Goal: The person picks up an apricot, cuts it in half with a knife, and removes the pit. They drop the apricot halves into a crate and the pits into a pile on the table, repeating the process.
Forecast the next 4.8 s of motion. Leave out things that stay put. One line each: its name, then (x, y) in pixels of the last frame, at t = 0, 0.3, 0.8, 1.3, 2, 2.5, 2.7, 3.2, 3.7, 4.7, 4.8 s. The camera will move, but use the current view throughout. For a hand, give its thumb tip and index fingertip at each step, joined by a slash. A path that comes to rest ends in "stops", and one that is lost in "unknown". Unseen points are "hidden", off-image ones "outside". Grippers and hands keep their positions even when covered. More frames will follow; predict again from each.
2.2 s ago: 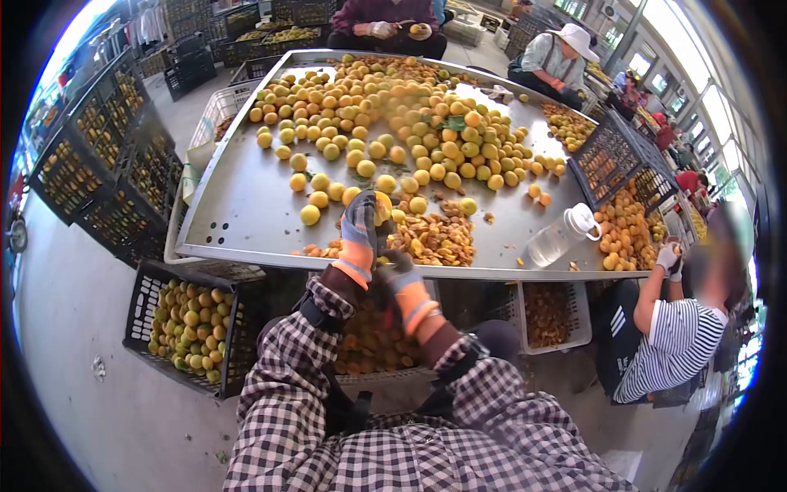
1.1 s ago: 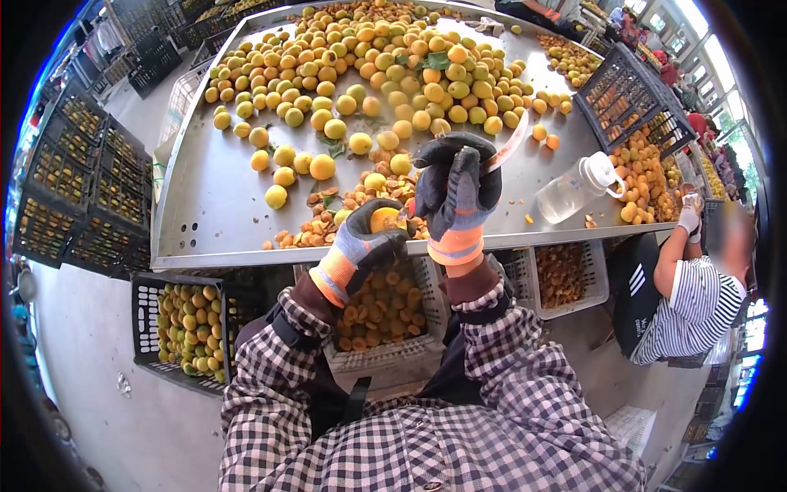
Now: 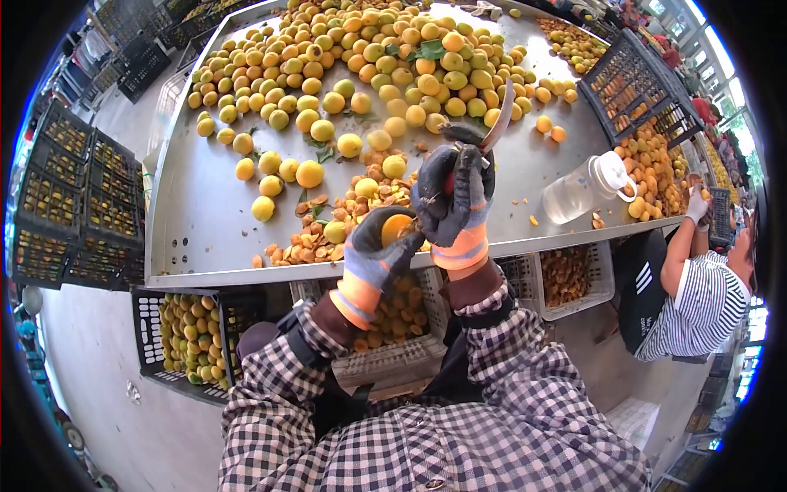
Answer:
curved knife with red handle: (482, 150) (444, 156) (456, 156) (447, 157) (448, 177) (450, 181) (449, 184) (489, 167) (509, 159) (488, 144) (466, 154)
orange apricot half: (397, 230) (405, 247) (402, 248) (405, 251) (409, 255) (411, 254) (414, 256) (398, 232) (396, 236) hidden hidden
yellow apricot: (349, 145) (349, 145) (349, 145) (349, 145) (349, 145) (349, 145) (349, 145) (349, 145) (349, 145) (357, 138) (365, 145)
left hand: (422, 243)/(413, 218) (427, 259)/(422, 230) (426, 257)/(409, 225) (422, 264)/(417, 222) (421, 272)/(424, 238) (423, 274)/(432, 233) (425, 272)/(432, 237) (400, 222)/(398, 215) (395, 215)/(405, 226) (353, 151)/(358, 123) (363, 157)/(364, 127)
right hand: (469, 149)/(438, 147) (430, 177)/(401, 165) (442, 157)/(419, 145) (432, 159)/(416, 152) (438, 168)/(433, 167) (442, 172)/(433, 169) (443, 174)/(435, 172) (487, 152)/(474, 144) (498, 157)/(485, 148) (482, 153)/(470, 150) (456, 169)/(447, 161)

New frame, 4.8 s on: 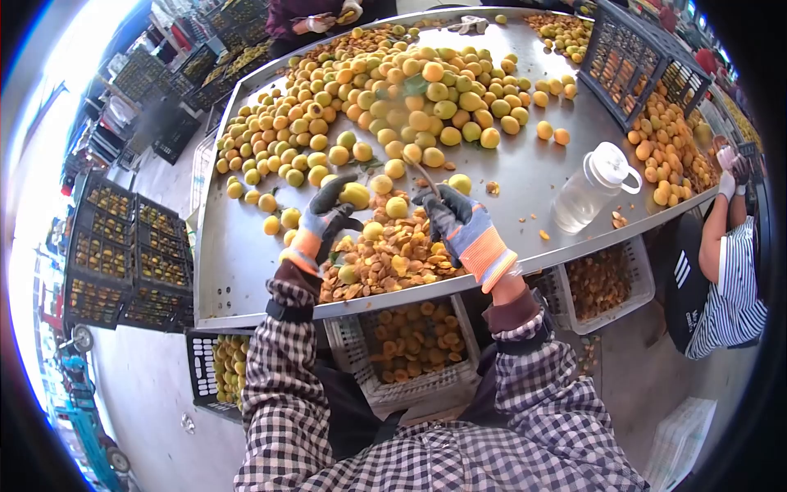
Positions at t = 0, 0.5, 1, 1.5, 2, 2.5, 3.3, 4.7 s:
curved knife with red handle: (433, 189) (366, 243) (363, 249) (367, 252) (364, 255) (365, 251) hidden (345, 256)
yellow apricot: (354, 196) (332, 239) (329, 247) (332, 251) (332, 249) (338, 246) (350, 240) (343, 257)
left hand: (351, 207)/(352, 179) (352, 260)/(336, 213) (352, 263)/(337, 224) (349, 272)/(344, 224) (344, 264)/(340, 223) (350, 259)/(345, 224) (332, 237)/(364, 241) (350, 265)/(344, 241)
right hand: (423, 206)/(420, 199) (381, 267)/(377, 251) (376, 277)/(370, 256) (378, 277)/(373, 259) (362, 282)/(365, 264) (360, 278)/(365, 265) (368, 268)/(373, 253) (350, 285)/(345, 237)

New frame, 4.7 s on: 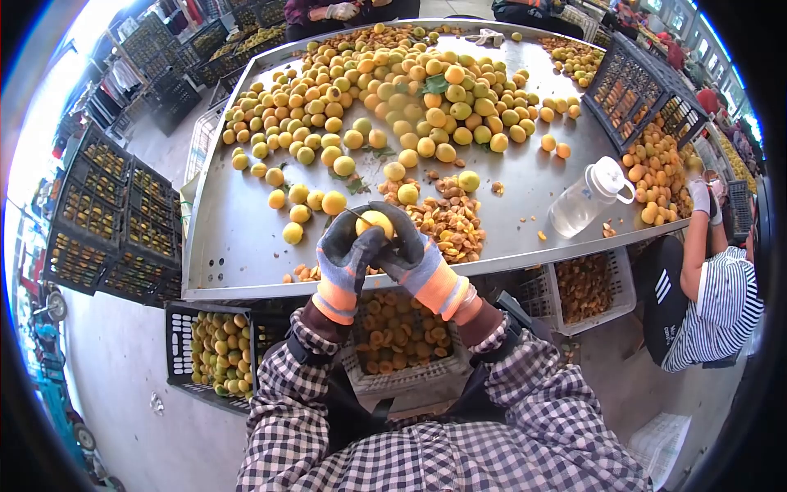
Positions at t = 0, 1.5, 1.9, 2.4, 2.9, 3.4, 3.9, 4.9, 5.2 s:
curved knife with red handle: (373, 226) (484, 201) (464, 184) (453, 178) (449, 183) (450, 186) (479, 162) (470, 166) (468, 168)
yellow apricot: (374, 225) (407, 255) (406, 250) (408, 241) (412, 237) (413, 238) (392, 214) (397, 222) (400, 222)
left hand: (380, 233)/(374, 211) (424, 267)/(420, 237) (420, 261)/(419, 234) (418, 251)/(420, 221) (421, 250)/(422, 217) (423, 248)/(426, 217) (403, 218)/(401, 194) (417, 233)/(409, 210) (418, 232)/(409, 209)
right hand: (373, 256)/(376, 207) (462, 185)/(453, 178) (449, 175)/(439, 175) (443, 164)/(438, 174) (439, 170)/(435, 175) (438, 173)/(437, 180) (467, 143)/(462, 146) (450, 149)/(447, 152) (454, 155)/(449, 162)

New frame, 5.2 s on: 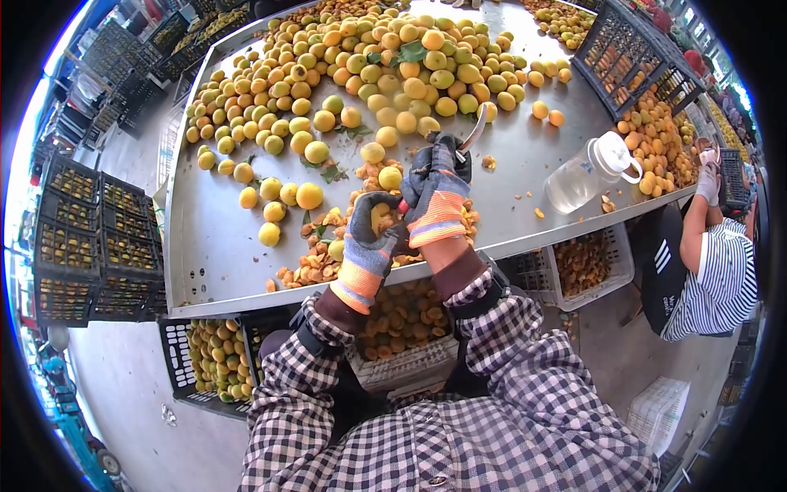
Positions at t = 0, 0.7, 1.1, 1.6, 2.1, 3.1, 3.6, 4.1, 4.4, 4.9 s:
curved knife with red handle: (457, 153) (480, 143) (496, 135) hidden hidden (399, 177) (381, 188) (390, 187) (393, 200) (372, 224)
yellow apricot: (382, 218) (370, 206) (366, 216) (373, 230) (422, 315) hidden hidden hidden hidden hidden
yellow-green apricot: (457, 158) (457, 158) (457, 158) (457, 158) (457, 158) (383, 190) (369, 205) (370, 203) (361, 213) (360, 219)
left hand: (404, 227)/(392, 202) (379, 198)/(380, 205) (367, 211)/(374, 188) (375, 235)/(386, 201) (419, 301)/(432, 280) (373, 212)/(364, 182) (375, 231)/(351, 191) (376, 241)/(359, 191) (355, 243)/(347, 211) (361, 257)/(355, 215)
right hand: (441, 138)/(435, 146) (465, 129)/(462, 137) (467, 120)/(466, 115) (404, 187)/(409, 179) (475, 162)/(479, 154) (376, 217)/(370, 176) (362, 222)/(359, 193) (371, 207)/(369, 199) (365, 231)/(360, 194) (371, 251)/(357, 217)

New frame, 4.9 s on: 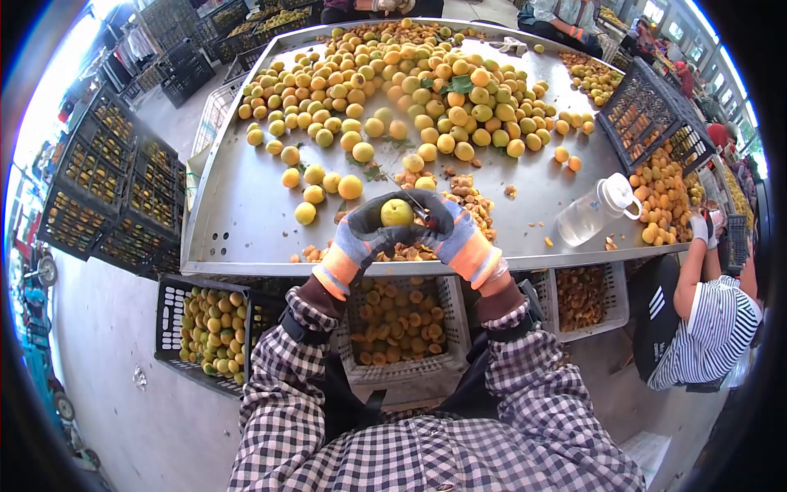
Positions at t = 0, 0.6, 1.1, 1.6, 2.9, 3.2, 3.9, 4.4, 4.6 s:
curved knife with red handle: (417, 208) (424, 215) (413, 212) (405, 211) (400, 225) (395, 224) (401, 223) (404, 217) hidden
yellow-green apricot: (396, 214) (384, 209) (391, 211) (372, 201) (371, 211) (372, 211) (378, 214) (386, 210) (386, 207)
left hand: (403, 233)/(402, 200) (386, 209)/(401, 197) (399, 215)/(401, 199) (388, 220)/(370, 181) (393, 236)/(385, 191) (389, 228)/(385, 193) (394, 225)/(392, 193) (400, 220)/(397, 190) (378, 200)/(404, 203)
right hand: (411, 231)/(405, 200) (406, 229)/(413, 199) (405, 229)/(410, 197) (417, 241)/(416, 216) (402, 253)/(403, 228) (393, 252)/(394, 232) (396, 250)/(399, 235) (397, 243)/(403, 230) (395, 241)/(399, 230)

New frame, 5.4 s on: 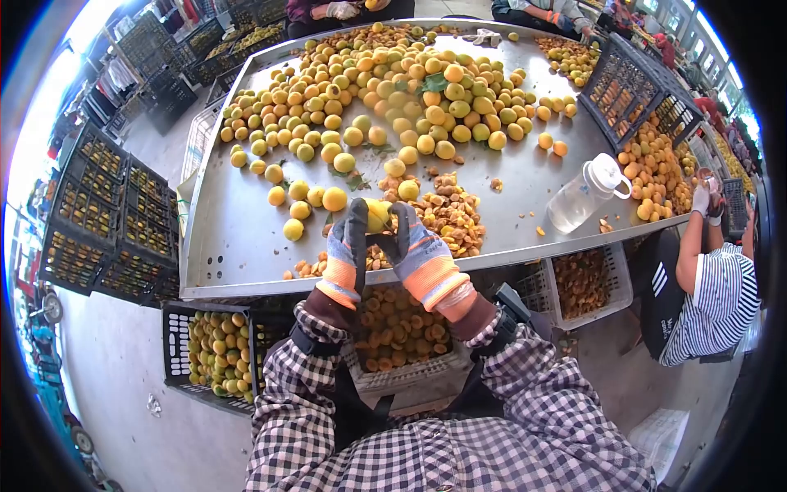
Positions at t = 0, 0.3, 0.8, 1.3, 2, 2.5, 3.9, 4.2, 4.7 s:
curved knife with red handle: hidden hidden (378, 210) hidden hidden (383, 227) (462, 165) (458, 177) (448, 193)
yellow-green apricot: (375, 215) (379, 214) (386, 214) (381, 220) (360, 215) (376, 212) (401, 230) (403, 227) (407, 223)
left hand: (354, 203)/(380, 211) (363, 202)/(382, 211) (393, 229)/(384, 210) (393, 234)/(384, 210) (363, 223)/(367, 192) (382, 219)/(377, 195) (418, 240)/(414, 223) (417, 236)/(415, 217) (412, 230)/(410, 217)
right hand: (384, 239)/(394, 216) (384, 242)/(390, 200) (392, 237)/(401, 189) (381, 242)/(381, 201) (415, 279)/(393, 236) (385, 230)/(389, 218) (451, 157)/(438, 147) (448, 160)/(444, 165) (449, 170)/(446, 176)

